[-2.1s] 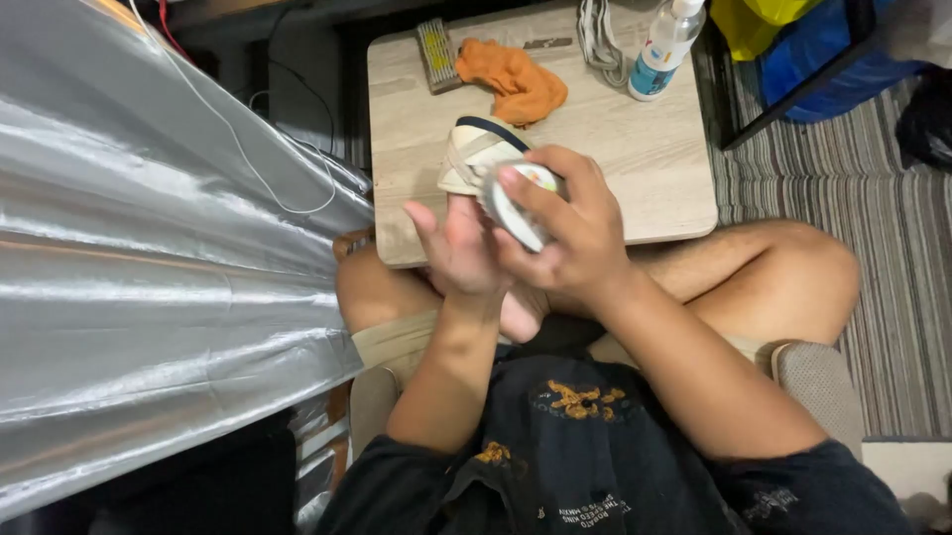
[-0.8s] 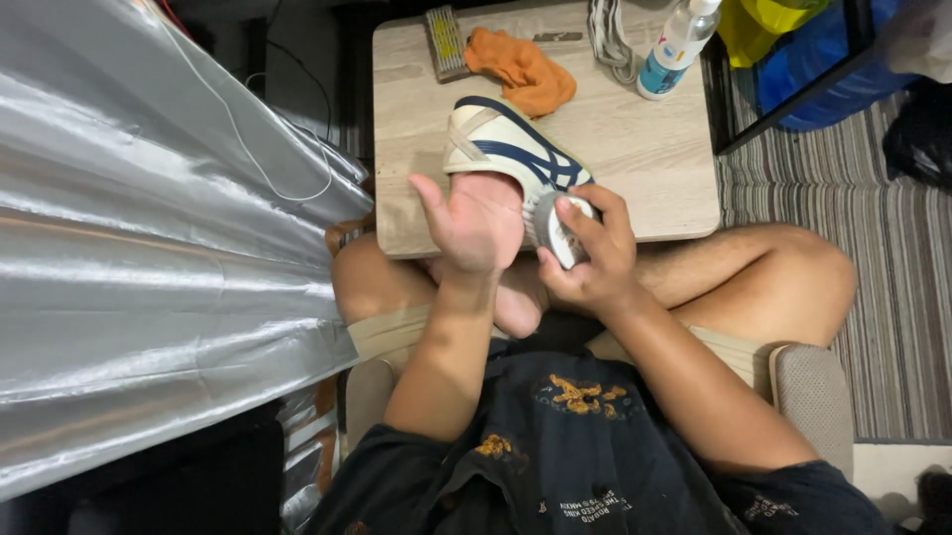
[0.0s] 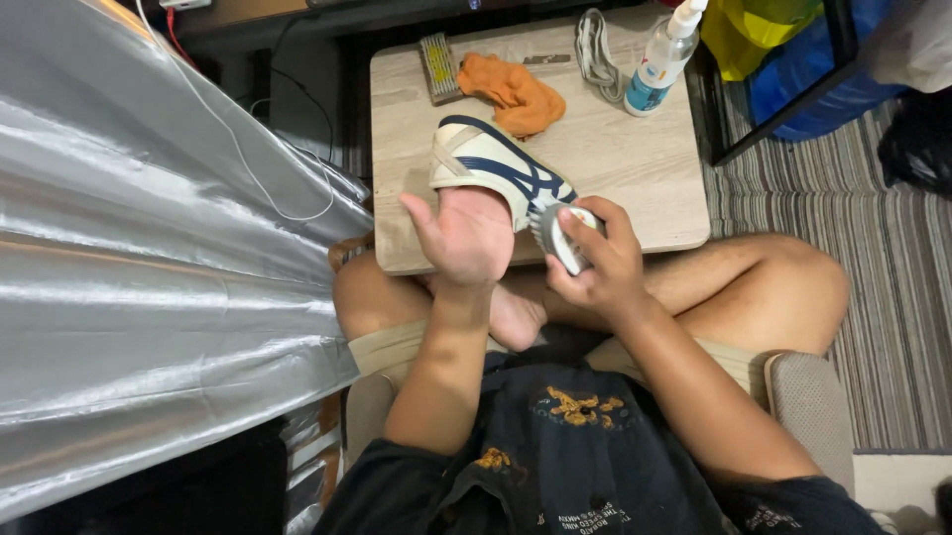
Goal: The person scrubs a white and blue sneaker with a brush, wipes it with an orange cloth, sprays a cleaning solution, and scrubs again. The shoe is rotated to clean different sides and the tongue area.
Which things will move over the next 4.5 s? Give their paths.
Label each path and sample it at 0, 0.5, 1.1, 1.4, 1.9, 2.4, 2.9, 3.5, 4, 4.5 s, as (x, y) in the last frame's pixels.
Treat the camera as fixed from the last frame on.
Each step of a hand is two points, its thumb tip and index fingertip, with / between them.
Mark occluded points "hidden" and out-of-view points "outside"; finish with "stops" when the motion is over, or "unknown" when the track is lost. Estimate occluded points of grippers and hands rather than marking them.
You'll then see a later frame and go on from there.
white and blue sneaker: (501, 168) (490, 131) (516, 169) (496, 144) (515, 178) (491, 183) (492, 195) (501, 198) stops
oval white scrub brush: (565, 235) (520, 181) (567, 226) (522, 203) (551, 237) (622, 184) (631, 132) (626, 128) (634, 139) (634, 139)
orange cloth: (513, 94) (513, 94) (513, 94) (513, 94) (513, 94) (513, 94) (513, 94) (513, 94) (499, 89) (539, 129)
left hand: (396, 191)/(453, 130) (456, 222)/(497, 166) (445, 218)/(500, 149) (454, 231)/(497, 166) (416, 218)/(458, 146) (366, 196)/(419, 148) (384, 209)/(434, 168) (408, 217)/(451, 185) (413, 216)/(455, 187) (413, 210)/(464, 181)
right hand: (547, 254)/(562, 210) (495, 214)/(506, 151) (545, 253)/(566, 200) (496, 232)/(500, 172) (529, 258)/(548, 210) (652, 158)/(638, 155) (649, 117)/(646, 127) (624, 129)/(672, 134) (519, 130)/(520, 91) (589, 124)/(580, 122)

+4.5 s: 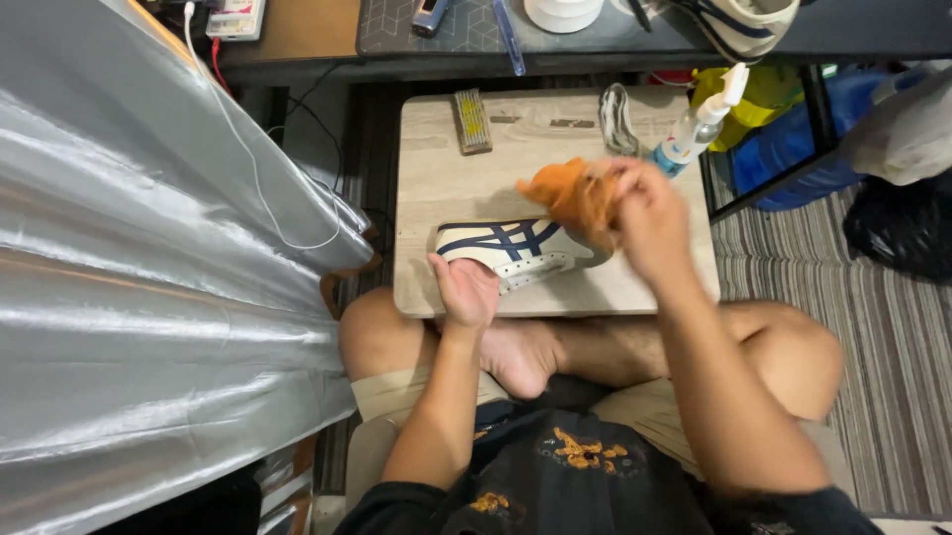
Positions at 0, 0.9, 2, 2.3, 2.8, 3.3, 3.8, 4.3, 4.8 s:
white and blue sneaker: (521, 250) (575, 256) (581, 258) (574, 256) (578, 246) (562, 262) (572, 262) (583, 263) (574, 261)
orange cloth: (577, 196) (530, 253) (561, 255) (589, 261) (533, 262) (564, 257) (576, 283) (566, 268) (569, 269)
left hand: (434, 256)/(486, 231) (478, 287)/(551, 264) (506, 299)/(562, 256) (519, 305)/(573, 244) (531, 321)/(564, 257) (554, 330)/(567, 253) (540, 314)/(555, 236) (520, 305)/(568, 266) (539, 319)/(558, 271)
right hand: (625, 197)/(616, 193) (530, 292)/(516, 275) (562, 298)/(544, 277) (588, 296)/(572, 278) (554, 291)/(522, 290) (583, 282)/(560, 274) (588, 298)/(572, 296) (551, 304)/(541, 279) (563, 297)/(560, 285)

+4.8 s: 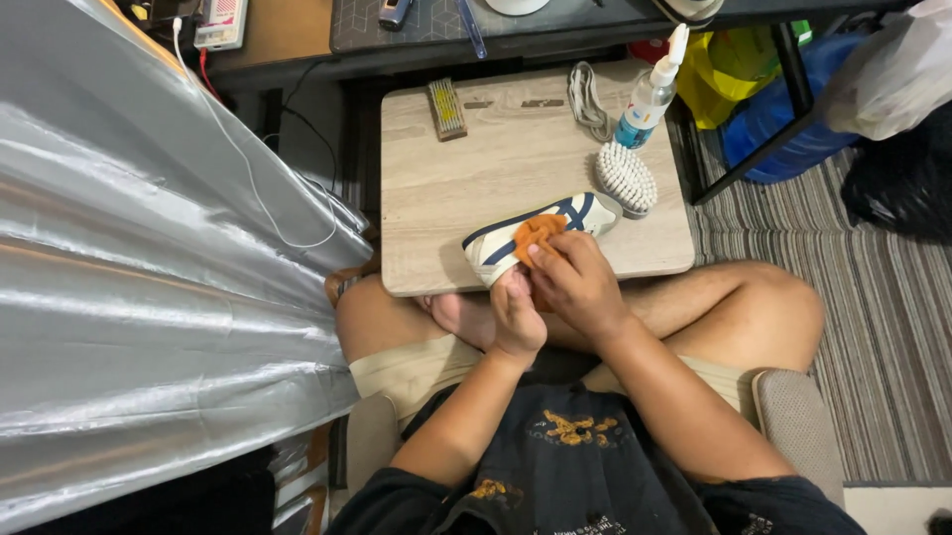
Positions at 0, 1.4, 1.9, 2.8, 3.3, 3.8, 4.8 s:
orange cloth: (538, 235) (572, 280) (528, 221) (552, 270) (547, 277) (530, 231) (539, 241)
left hand: (511, 282)/(529, 239) (510, 239)/(517, 232) (520, 242)/(527, 244) (510, 232)/(537, 241) (508, 240)/(541, 239) (516, 248)/(524, 232) (517, 243)/(525, 221)
right hand: (536, 262)/(531, 251) (574, 244)/(572, 224) (522, 244)/(519, 227) (548, 247)/(549, 237) (542, 247)/(543, 240) (518, 251)/(510, 238) (530, 266)/(526, 250)

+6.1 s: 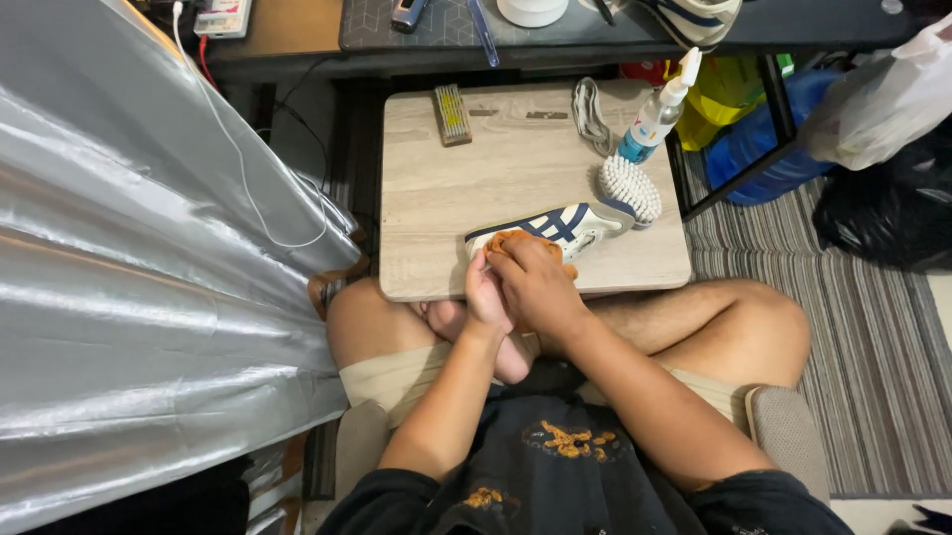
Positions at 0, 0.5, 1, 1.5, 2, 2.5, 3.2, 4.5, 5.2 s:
orange cloth: (521, 245) (504, 246) (521, 256) (498, 241) (517, 270) (513, 256) (505, 251) (511, 269) (538, 332)
left hand: (477, 248)/(510, 237) (474, 246)/(507, 237) (481, 252)/(512, 242) (472, 244)/(504, 234) (481, 251)/(515, 239) (476, 251)/(518, 244) (466, 237)/(519, 252) (478, 246)/(520, 244) (472, 243)/(528, 247)
right hand: (504, 268)/(489, 257) (499, 263)/(489, 251) (512, 280)/(495, 269) (492, 262)/(487, 251) (519, 294)/(510, 273) (510, 276)/(505, 267) (505, 272)/(502, 243) (526, 286)/(513, 271) (538, 279)/(540, 268)

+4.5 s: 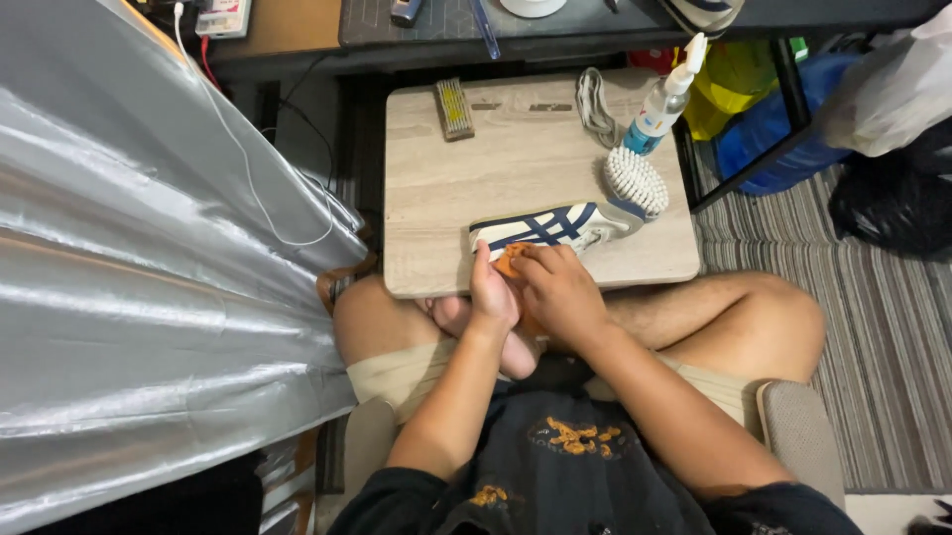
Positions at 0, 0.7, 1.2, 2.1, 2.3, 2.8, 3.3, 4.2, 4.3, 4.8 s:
orange cloth: (515, 263) (542, 327) (529, 268) (522, 294) (523, 296) (523, 297) (525, 313) (551, 265) (551, 269) (583, 288)
left hand: (482, 240)/(524, 237) (475, 237)/(532, 240) (482, 248)/(520, 247) (475, 237)/(524, 230) (475, 238)/(515, 228) (470, 228)/(521, 237) (473, 234)/(522, 234) (534, 280)/(606, 275) (537, 291)/(605, 274) (528, 309)/(552, 206)
right hand: (530, 280)/(516, 265) (542, 273)/(544, 261) (542, 256)/(546, 230) (543, 299)/(537, 276) (543, 303)/(536, 277) (544, 305)/(537, 278) (541, 310)/(541, 291) (548, 280)/(544, 261) (550, 283)/(547, 270) (582, 292)/(581, 278)

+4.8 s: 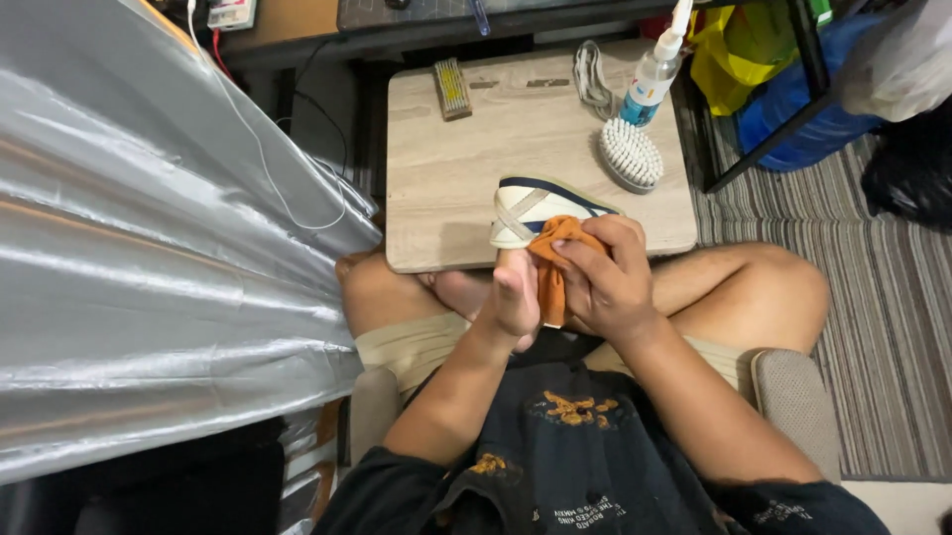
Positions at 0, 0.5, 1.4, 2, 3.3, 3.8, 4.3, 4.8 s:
white and blue sneaker: (543, 208) (530, 204) (463, 202) (457, 202) (490, 204) (505, 203) (512, 209) (524, 212)
orange cloth: (559, 253) (539, 236) (543, 204) (588, 202) (512, 235) (523, 239) (584, 246) (604, 247)
left hand: (500, 271)/(530, 175) (498, 277)/(540, 172) (463, 245)/(435, 189) (457, 247)/(436, 192) (461, 267)/(473, 187) (498, 263)/(496, 186) (492, 268)/(493, 196) (493, 247)/(504, 199)
right hand: (558, 256)/(558, 243) (530, 246)/(525, 226) (551, 214)/(542, 198) (596, 199)/(595, 174) (497, 234)/(496, 218) (508, 237)/(505, 222) (568, 229)/(571, 214) (597, 222)/(587, 202)

